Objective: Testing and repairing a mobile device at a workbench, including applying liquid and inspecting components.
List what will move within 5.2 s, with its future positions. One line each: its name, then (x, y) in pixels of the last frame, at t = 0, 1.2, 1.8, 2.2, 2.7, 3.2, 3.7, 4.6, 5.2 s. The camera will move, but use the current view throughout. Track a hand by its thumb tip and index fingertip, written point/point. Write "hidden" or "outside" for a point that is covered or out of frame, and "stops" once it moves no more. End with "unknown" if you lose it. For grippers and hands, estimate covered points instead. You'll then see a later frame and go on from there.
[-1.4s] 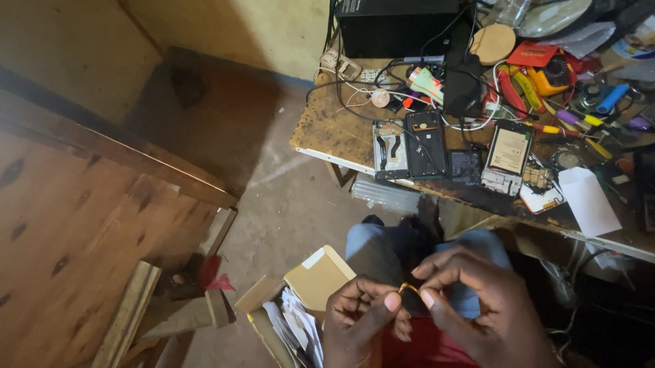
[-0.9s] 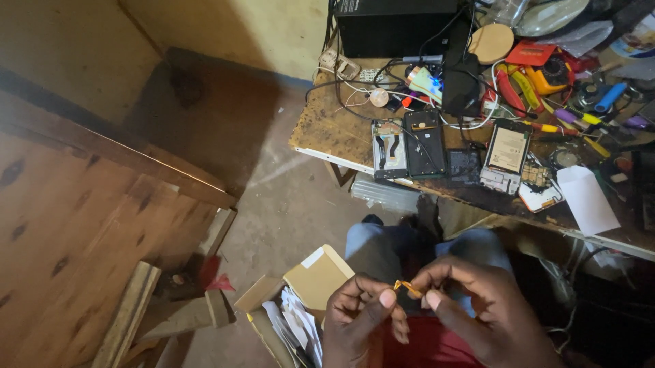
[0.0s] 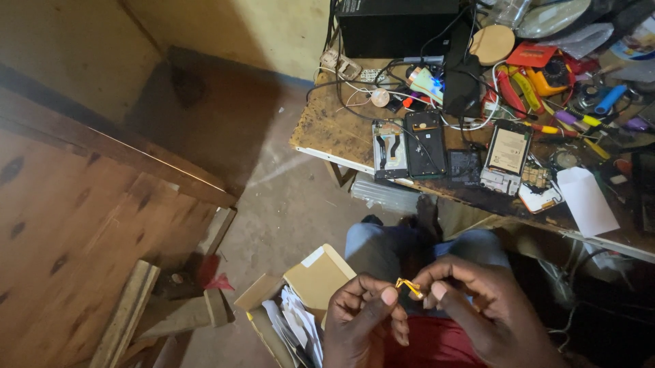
small orange flex cable: (407, 285) (402, 280) (405, 280) (404, 282) (408, 286) (409, 289) (404, 280) (369, 145) (357, 149)
left hand: (394, 288)/(393, 297) (388, 282)/(390, 290) (389, 289)/(401, 302) (392, 290)/(401, 305) (394, 295)/(404, 306) (393, 296)/(406, 309) (391, 290)/(398, 306) (360, 146)/(360, 154) (344, 140)/(336, 156)
right hand: (431, 284)/(414, 295) (412, 279)/(418, 294) (417, 279)/(420, 293) (431, 274)/(413, 281) (420, 282)/(415, 295) (420, 283)/(416, 294) (433, 272)/(412, 285) (493, 282)/(474, 281) (501, 272)/(485, 271)

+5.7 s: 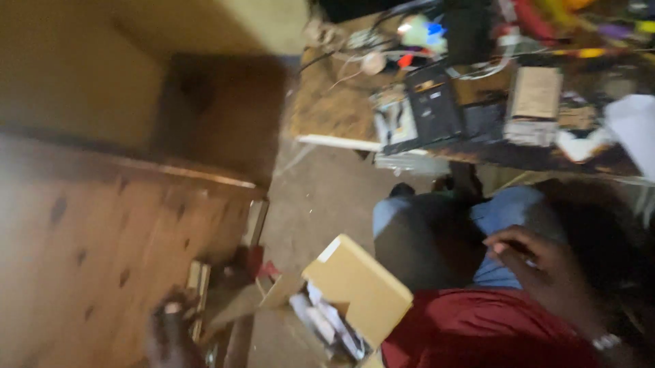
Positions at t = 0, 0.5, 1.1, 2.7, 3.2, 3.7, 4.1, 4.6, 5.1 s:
yellow and white cardboard box: (343, 307) (347, 315) (346, 315) (339, 309) (339, 309) (339, 309) (339, 309) (344, 319) (321, 338)
small white envelope: (635, 131) (635, 131) (635, 131) (635, 131) (511, 144) (414, 154) (317, 81) stops
left hand: (185, 303)/(196, 286) (356, 356)/(323, 313) (330, 320)/(303, 304) unknown
right hand: (497, 251)/(486, 252) (403, 297)/(397, 274) (407, 302)/(400, 280) (465, 232)/(499, 209) outside (437, 175)/(431, 175) (368, 200)/(372, 198) (421, 279)/(393, 270) outside/(307, 333)

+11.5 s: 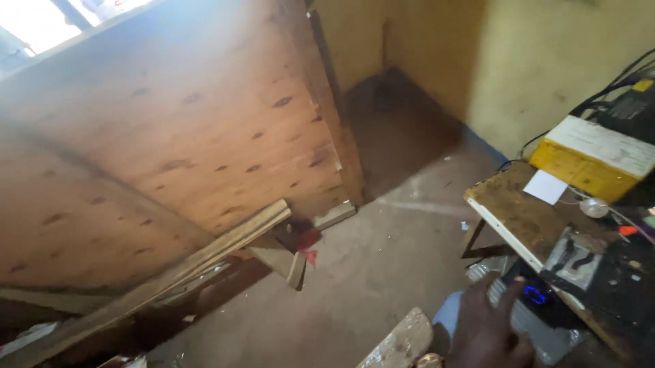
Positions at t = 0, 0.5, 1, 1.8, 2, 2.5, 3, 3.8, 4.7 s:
opened phone with white battery: hidden outside outside outside outside outside (540, 357) (505, 306) (492, 293)
left hand: (527, 341)/(518, 279) (615, 352)/(631, 342) (523, 316)/(569, 332) outside outside outside (496, 345)/(537, 356) (471, 301)/(512, 314) (457, 292)/(497, 306)

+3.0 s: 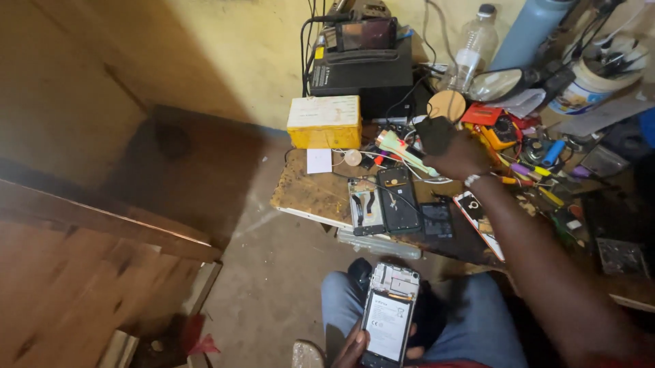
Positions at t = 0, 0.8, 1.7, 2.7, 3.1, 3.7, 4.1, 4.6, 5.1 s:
opened phone with white battery: (389, 315) (352, 283) (339, 274) (422, 295) (459, 338) (464, 345) (464, 353) (453, 338) (442, 287)
black smartphone: (436, 136) (389, 82) (360, 70) (366, 71) stops
left hand: (360, 333)/(392, 305) (331, 301)/(364, 279) (320, 299)/(354, 278) (405, 316)/(412, 286) (454, 360)/(439, 311) (448, 350)/(441, 308) (446, 353)/(445, 316) (432, 350)/(425, 308) (415, 330)/(411, 293)
right hand: (423, 158)/(434, 146) (404, 113)/(404, 69) (379, 93)/(370, 60) (502, 359)/(488, 328) (484, 335)/(476, 329) (484, 332)/(481, 343) (483, 341)/(475, 349) (475, 332)/(469, 330) (434, 324)/(449, 273)

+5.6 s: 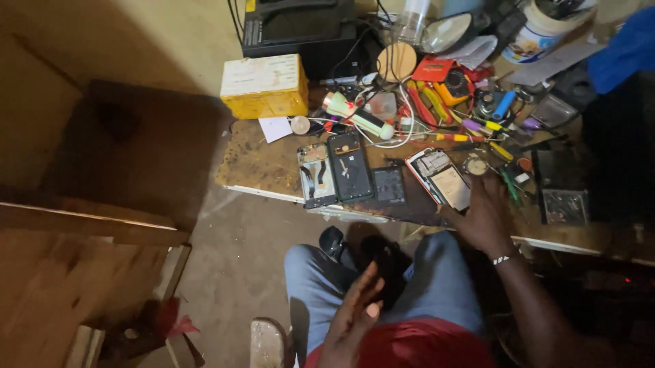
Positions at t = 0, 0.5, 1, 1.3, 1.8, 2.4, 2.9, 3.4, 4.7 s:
phone frame with black ribbon cables: (317, 175) (317, 175) (319, 177) (316, 199) (391, 309) (391, 340) (400, 345) (399, 344) (402, 331)
left hand: (373, 303)/(371, 268) (343, 263)/(344, 248) (310, 194)/(318, 205) (310, 226)/(316, 235) (376, 348)/(376, 342) (373, 327)/(364, 314) (376, 343)/(374, 318) (370, 333)/(375, 316) (375, 344)/(381, 329)
right hand: (441, 209)/(463, 175) (459, 214)/(481, 183) (541, 261)/(560, 243) (491, 259)/(499, 239) (412, 289)/(397, 265) (408, 334)/(394, 311) (404, 335)/(400, 313) (402, 335)/(401, 308) (390, 333)/(396, 295)

